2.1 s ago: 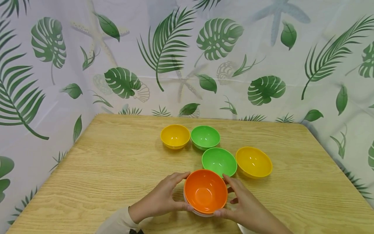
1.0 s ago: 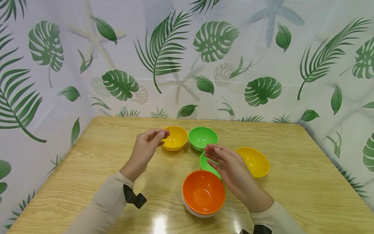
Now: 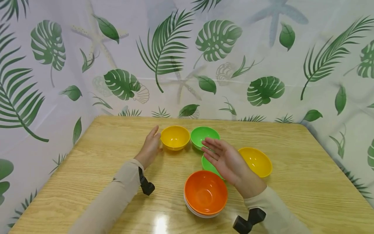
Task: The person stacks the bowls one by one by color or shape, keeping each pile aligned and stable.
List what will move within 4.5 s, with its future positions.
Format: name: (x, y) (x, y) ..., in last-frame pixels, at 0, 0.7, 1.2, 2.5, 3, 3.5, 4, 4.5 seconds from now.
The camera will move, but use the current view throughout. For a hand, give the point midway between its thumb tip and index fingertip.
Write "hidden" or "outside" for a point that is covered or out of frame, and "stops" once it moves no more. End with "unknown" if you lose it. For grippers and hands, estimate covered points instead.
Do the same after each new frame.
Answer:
yellow plastic bowl: (175, 138) (175, 138) (173, 138) (178, 136) (183, 138) (188, 140) (196, 139) (202, 142)
left hand: (167, 127) (172, 134) (169, 136) (173, 134) (178, 134) (181, 135) (187, 134) (194, 140)

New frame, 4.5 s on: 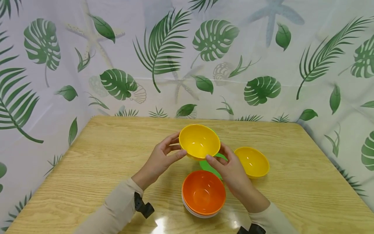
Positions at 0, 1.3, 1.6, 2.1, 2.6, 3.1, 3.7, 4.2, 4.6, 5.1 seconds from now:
yellow plastic bowl: (199, 142) (207, 169) (206, 175) (206, 181) (206, 189) (206, 190) (206, 190) (206, 191) (210, 194) (210, 194)
left hand: (191, 140) (199, 161) (200, 169) (199, 175) (199, 180) (199, 182) (198, 181) (199, 180) (202, 171) (217, 166)
right hand: (213, 146) (223, 168) (221, 173) (220, 180) (218, 184) (218, 185) (217, 185) (219, 184) (222, 179) (238, 168)

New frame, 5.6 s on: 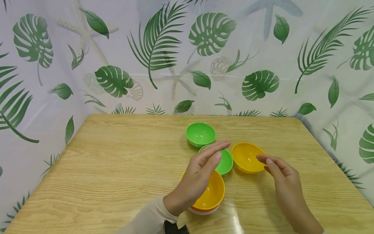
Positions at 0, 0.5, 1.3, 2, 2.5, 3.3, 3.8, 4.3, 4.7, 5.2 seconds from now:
left hand: (228, 146) (234, 142) (240, 145) stops
right hand: (260, 154) (274, 149) (263, 155) (261, 157) (261, 158) (261, 157) (262, 154) (260, 154) (259, 156) (256, 158)

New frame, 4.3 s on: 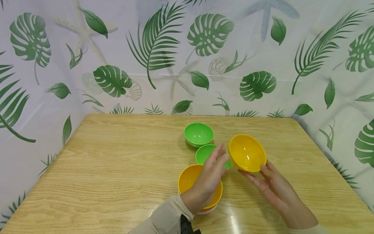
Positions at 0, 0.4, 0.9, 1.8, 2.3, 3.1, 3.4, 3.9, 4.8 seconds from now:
yellow plastic bowl: (247, 153) (245, 155) (240, 157) (235, 159) (234, 158) (215, 165) (209, 170) (204, 177) (202, 183)
left hand: (228, 145) (226, 144) (226, 145) (221, 146) (219, 147) (206, 156) (203, 161) (198, 169) (195, 175)
right hand: (258, 154) (256, 156) (253, 157) (250, 160) (246, 160) (230, 162) (225, 167) (218, 173) (216, 177)

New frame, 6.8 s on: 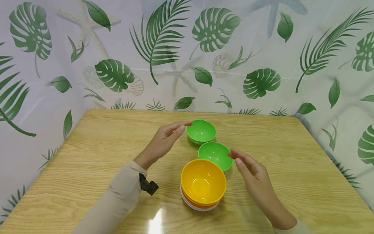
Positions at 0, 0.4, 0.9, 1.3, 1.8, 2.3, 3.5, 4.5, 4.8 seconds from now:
green plastic bowl: (216, 155) (216, 155) (216, 154) (216, 155) (217, 153) (221, 142) (218, 137) (217, 143) (215, 154)
left hand: (194, 125) (198, 130) (200, 137) (200, 139) (201, 138) (202, 130) (207, 127) (208, 141) (204, 147)
right hand: (235, 151) (239, 145) (234, 150) (234, 152) (234, 151) (237, 140) (235, 136) (232, 147) (228, 156)

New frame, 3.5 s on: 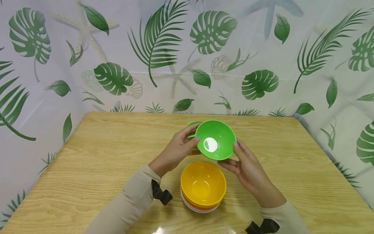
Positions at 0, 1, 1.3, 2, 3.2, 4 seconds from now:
green plastic bowl: (216, 140) (216, 147) (213, 157) (207, 175) (204, 180) (204, 180)
left hand: (205, 129) (207, 142) (203, 149) (199, 167) (196, 173) (195, 172)
right hand: (234, 137) (231, 149) (227, 157) (222, 173) (217, 177) (221, 171)

